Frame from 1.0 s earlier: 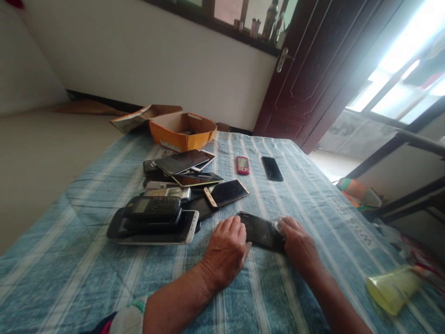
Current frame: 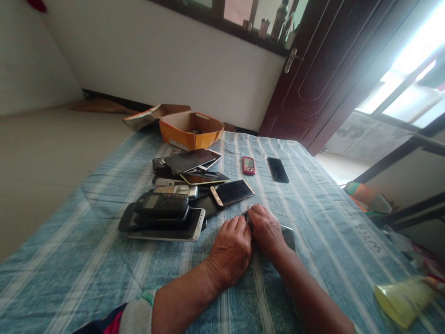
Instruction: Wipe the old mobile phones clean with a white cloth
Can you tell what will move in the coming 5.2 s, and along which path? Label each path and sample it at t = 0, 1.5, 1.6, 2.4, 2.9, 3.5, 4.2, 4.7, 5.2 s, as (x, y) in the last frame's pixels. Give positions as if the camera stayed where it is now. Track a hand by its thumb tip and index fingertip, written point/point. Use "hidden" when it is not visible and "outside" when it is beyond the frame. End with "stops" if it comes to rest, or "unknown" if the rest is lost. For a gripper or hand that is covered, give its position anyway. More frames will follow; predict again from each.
white cloth: (249, 214) (274, 227) (281, 229) (273, 227) (246, 215) (247, 215) (282, 230) (290, 234) (265, 226)
right hand: (255, 218)/(248, 223) (287, 233)/(269, 224) (295, 237)/(277, 227) (280, 231)/(269, 224) (253, 216)/(241, 205) (255, 217)/(243, 207) (295, 235)/(281, 221) (302, 239)/(289, 227) (272, 226)/(261, 228)

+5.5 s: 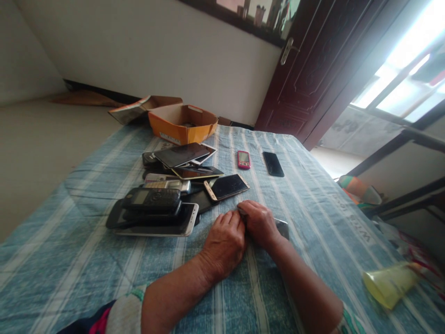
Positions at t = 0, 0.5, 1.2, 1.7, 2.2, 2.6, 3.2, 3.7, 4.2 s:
white cloth: (242, 211) (255, 212) (254, 223) (253, 222) (254, 221) (255, 223) (249, 225) (247, 220) (252, 229)
left hand: (245, 231)/(245, 223) (248, 234)/(245, 223) (246, 218)/(250, 217) (245, 211)/(243, 210) (244, 213)/(244, 211) (252, 217)/(251, 214) (250, 216)/(245, 217) (242, 213)/(240, 215) (252, 217)/(251, 219)
right hand: (248, 212)/(237, 213) (264, 215)/(253, 207) (256, 220)/(255, 205) (257, 222)/(256, 206) (257, 222)/(258, 202) (257, 221)/(255, 203) (255, 219)/(254, 209) (249, 224)/(254, 203) (255, 230)/(248, 220)

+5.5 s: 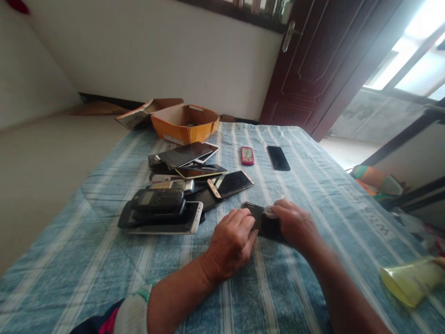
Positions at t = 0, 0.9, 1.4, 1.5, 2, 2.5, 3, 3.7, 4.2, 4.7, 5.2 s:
black smartphone: (268, 225) (258, 220) (265, 220) (266, 220) (266, 220) (266, 219) (261, 222) (258, 220) (261, 220) (261, 220) (269, 221)
white cloth: (270, 212) (253, 212) (250, 208) (247, 203) (245, 206) (246, 199) (258, 211) (253, 207) (265, 210) (273, 212) (280, 213)
left hand: (254, 228)/(255, 223) (249, 227)/(249, 202) (247, 226)/(247, 200) (247, 225)/(247, 200) (247, 225)/(246, 199) (247, 225)/(246, 197) (247, 225)/(246, 199) (245, 224)/(245, 200) (246, 224)/(246, 200) (246, 225)/(245, 201) (253, 227)/(257, 200)
right hand: (280, 212)/(271, 216) (261, 215)/(252, 218) (255, 214)/(249, 220) (250, 212)/(245, 218) (244, 214)/(242, 217) (244, 209)/(241, 214) (268, 215)/(259, 218) (265, 213)/(256, 216) (276, 216)/(268, 218) unknown

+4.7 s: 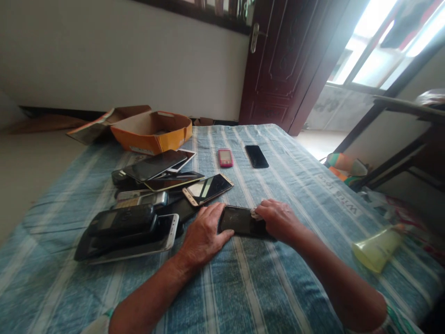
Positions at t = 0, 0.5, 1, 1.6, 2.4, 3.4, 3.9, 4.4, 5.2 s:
white cloth: (255, 212) (263, 212) (271, 215) (267, 215) (261, 210) (258, 201) (260, 204) (261, 210) (256, 208)
left hand: (229, 230)/(226, 206) (237, 231)/(238, 204) (239, 232)/(240, 210) (238, 235)/(235, 211) (238, 233)/(231, 214) (242, 230)/(230, 215) (242, 231)/(230, 215) (240, 233)/(230, 219) (238, 234)/(229, 221)

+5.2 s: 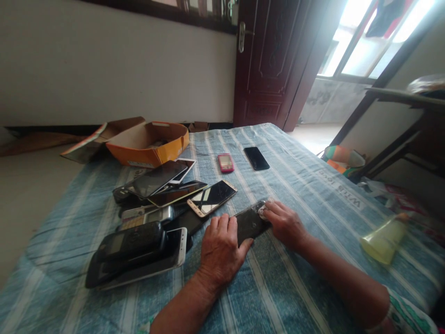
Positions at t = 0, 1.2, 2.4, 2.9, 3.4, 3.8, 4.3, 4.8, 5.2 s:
black smartphone: (248, 225) (246, 223) (239, 234) (244, 229) (239, 232) (238, 231) (242, 228) (239, 230) (244, 226)
white cloth: (263, 211) (245, 219) (246, 215) hidden hidden hidden hidden hidden (264, 202)
left hand: (248, 239)/(237, 227) (247, 236)/(237, 227) (231, 249)/(227, 234) (232, 247)/(228, 237) (230, 248)/(230, 232) (230, 245)/(231, 229) stops
right hand: (268, 213)/(261, 216) (250, 221)/(248, 224) (251, 215)/(247, 219) (226, 229)/(227, 233) (243, 212)/(243, 216) (242, 214)/(242, 217) (230, 219)/(232, 221) (253, 209)/(251, 213) (273, 202)/(264, 203)

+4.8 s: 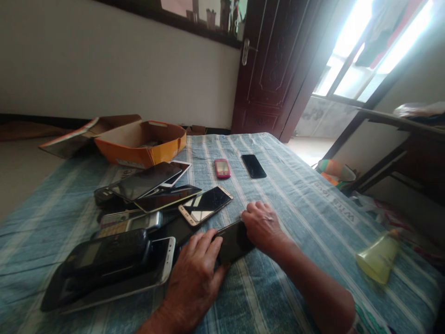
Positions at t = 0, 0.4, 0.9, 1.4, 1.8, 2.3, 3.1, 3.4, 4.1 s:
black smartphone: (234, 242) (238, 238) (236, 236) (237, 235) (240, 231) (239, 226) (237, 224) (240, 221) (234, 224)
white cloth: hidden (261, 212) (257, 212) (262, 219) (266, 220) (262, 211) (266, 202) (254, 212) (255, 202)
left hand: (220, 259)/(223, 241) (221, 258)/(222, 240) (221, 256)/(222, 239) (226, 257)/(224, 236) (229, 253)/(227, 237) (230, 238)/(226, 240) (227, 233)/(223, 234) (228, 233)/(226, 239) (227, 228)/(223, 237)
right hand: (249, 219)/(246, 224) (269, 213)/(260, 213) (265, 219)/(260, 221) (272, 225)/(265, 228) (274, 221)/(264, 221) (261, 222)/(254, 223) (268, 208)/(261, 205) (245, 232)/(239, 226) (253, 218)/(245, 212)

